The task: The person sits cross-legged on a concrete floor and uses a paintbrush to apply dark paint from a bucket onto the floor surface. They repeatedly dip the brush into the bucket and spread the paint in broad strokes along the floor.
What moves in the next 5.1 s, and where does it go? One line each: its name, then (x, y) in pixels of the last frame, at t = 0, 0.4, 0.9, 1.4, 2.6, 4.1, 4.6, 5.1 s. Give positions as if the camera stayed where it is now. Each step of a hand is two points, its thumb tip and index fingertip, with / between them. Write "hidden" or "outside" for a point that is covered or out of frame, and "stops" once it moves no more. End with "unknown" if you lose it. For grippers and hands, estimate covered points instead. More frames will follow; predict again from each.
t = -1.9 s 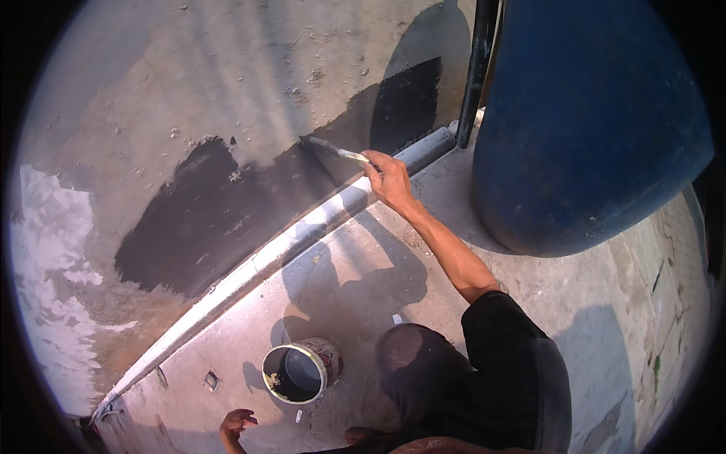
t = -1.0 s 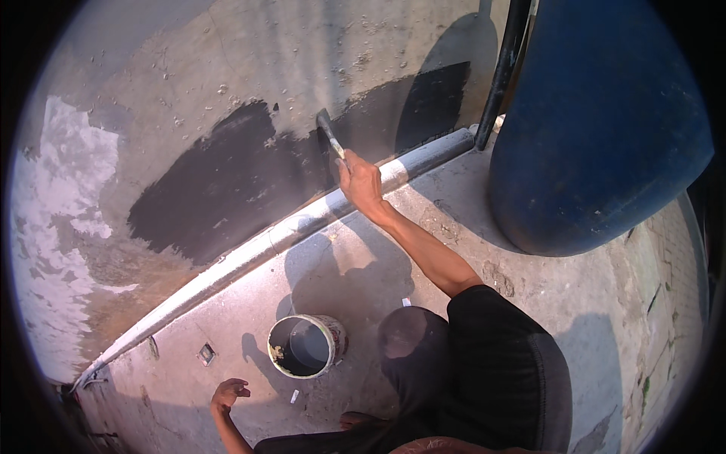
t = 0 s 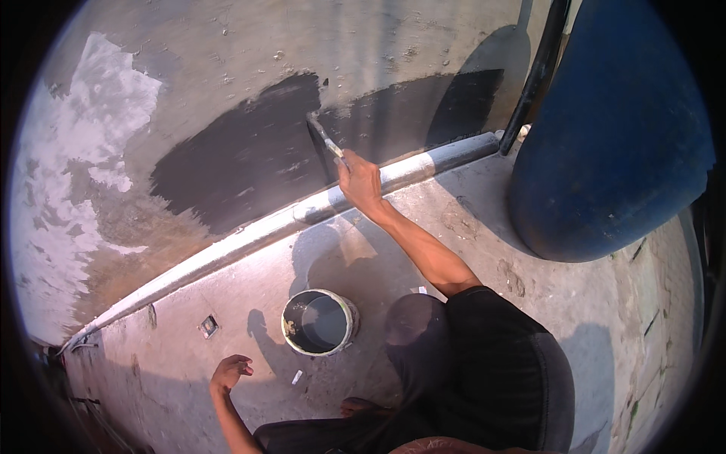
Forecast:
paintbrush with green and blue handle: (327, 138) (400, 111) (302, 149) (433, 95) hidden (316, 318) (300, 314) (304, 303)
left hand: (243, 367)/(249, 362) (245, 367)/(252, 362) (247, 364)/(253, 360) (251, 359)/(256, 357) (253, 364)/(258, 364) (256, 360)/(261, 359) stops
right hand: (343, 157)/(345, 151) (418, 121)/(421, 119) (314, 168)/(317, 166) (445, 106)/(447, 103) (317, 314)/(316, 310) (320, 306)/(327, 302) (324, 307)/(323, 303) (321, 304)/(326, 296)

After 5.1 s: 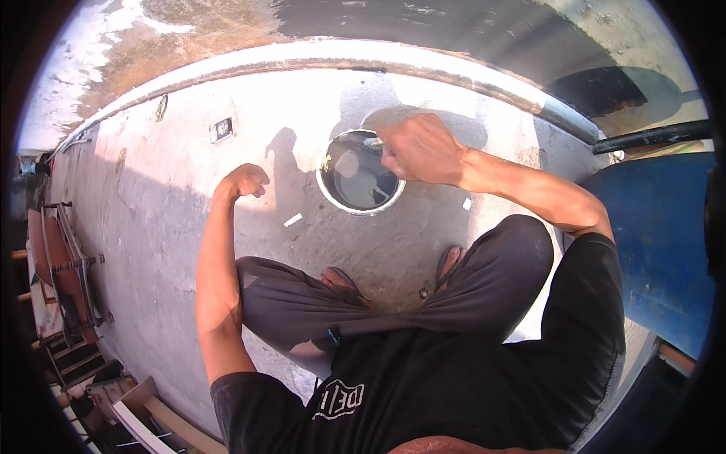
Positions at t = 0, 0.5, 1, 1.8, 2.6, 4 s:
paintbrush with green and blue handle: (370, 143) (359, 143) (366, 164) (583, 92) (627, 92) (627, 82)
left hand: (261, 184)/(265, 184) (263, 183)/(266, 184) (259, 186)/(262, 186) (231, 191)/(234, 191) (220, 200)/(222, 203) (217, 196)/(221, 198)
right hand: (390, 155)/(400, 150) (382, 154)/(388, 146) (383, 169)/(393, 163) (594, 113)/(593, 110) (625, 104)/(627, 103) (616, 86)/(617, 90)

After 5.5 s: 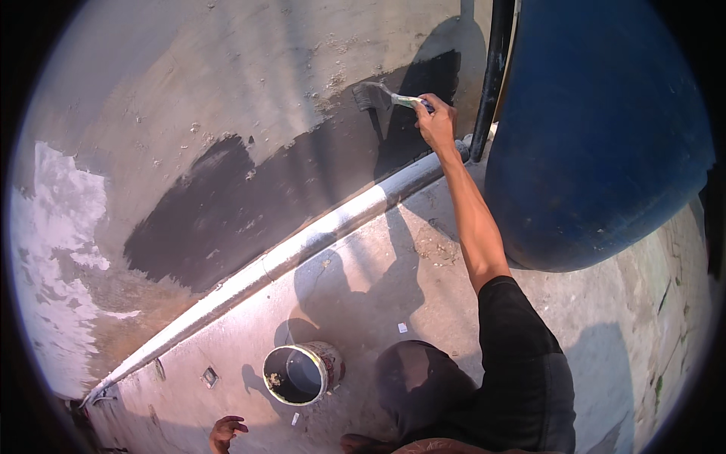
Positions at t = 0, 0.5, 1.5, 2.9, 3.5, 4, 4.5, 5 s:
paintbrush with green and blue handle: (395, 99) (301, 145) (270, 177) (344, 126) (287, 144) (267, 267) (286, 360) (275, 366)
left hand: (237, 428)/(243, 430) (235, 426)/(240, 417) (237, 428)/(242, 418) (239, 418)/(245, 411) (239, 415)/(245, 409) (245, 415)/(250, 411) stops
right hand: (410, 104)/(411, 104) (310, 165)/(314, 157) (294, 187)/(293, 177) (340, 148)/(344, 144) (313, 147)/(314, 141) (284, 254)/(284, 245) (289, 351)/(289, 349) (289, 359)/(288, 356)

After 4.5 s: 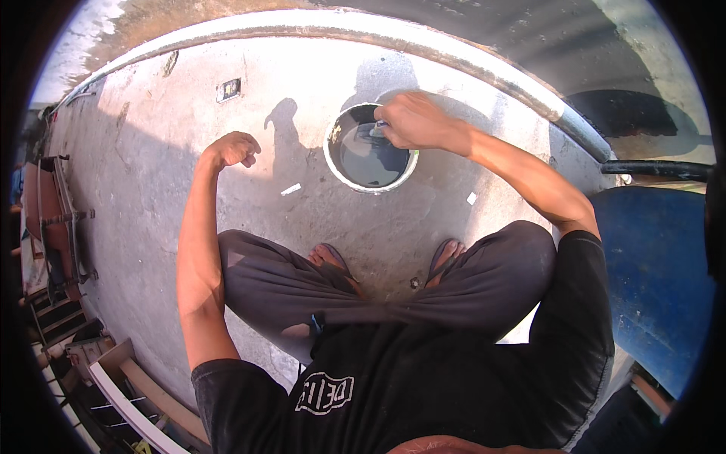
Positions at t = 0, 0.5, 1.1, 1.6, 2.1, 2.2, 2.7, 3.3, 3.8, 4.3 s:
paintbrush with green and blue handle: (378, 129) (369, 126) (379, 148) (370, 121) (385, 132) (385, 153) (372, 113) (379, 150) (544, 71) (682, 154)
right hand: (393, 125)/(392, 124) (394, 133)/(397, 129) (397, 137)/(398, 142) (401, 130)/(402, 123) (407, 140)/(416, 136) (402, 152)/(412, 149) (401, 125)/(401, 119) (397, 149)/(407, 146) (564, 99)/(562, 93) (677, 153)/(675, 155)

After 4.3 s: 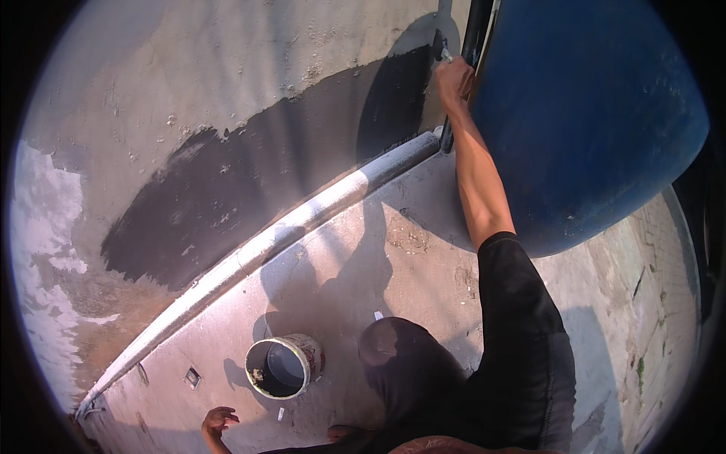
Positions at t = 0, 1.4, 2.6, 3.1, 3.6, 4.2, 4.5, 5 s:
paintbrush with green and blue handle: (446, 53) (449, 49) (327, 79) (347, 68) (244, 133) (305, 91) (182, 182) (300, 89)
left hand: (227, 413)/(232, 413) (229, 414)/(232, 409) (229, 409)/(233, 402) (229, 410)/(233, 403) (229, 406)/(233, 401) stops
right hand: (442, 62)/(446, 64) (447, 58)/(449, 60) (318, 96)/(326, 100) (372, 75)/(376, 72) (254, 151)/(261, 151) (300, 105)/(310, 110) (194, 190)/(203, 189) (295, 109)/(305, 114)

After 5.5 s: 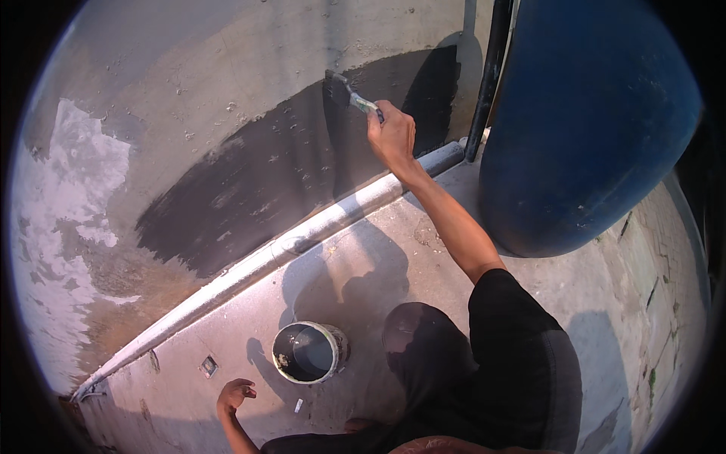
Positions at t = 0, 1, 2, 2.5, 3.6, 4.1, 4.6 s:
paintbrush with green and blue handle: (354, 99) (442, 151) (440, 152) (411, 166) (410, 165) (354, 195) (312, 265)
left hand: (248, 389)/(254, 385) (242, 402)/(247, 399) (231, 416)/(235, 413) (237, 414)/(242, 419) (240, 421)/(247, 422) (241, 417)/(247, 418) (253, 401)/(259, 399)
right hand: (373, 111)/(377, 108) (449, 158)/(448, 159) (442, 153)/(442, 158) (413, 169)/(413, 174) (413, 167)/(414, 174) (356, 198)/(357, 206) (332, 251)/(326, 253)

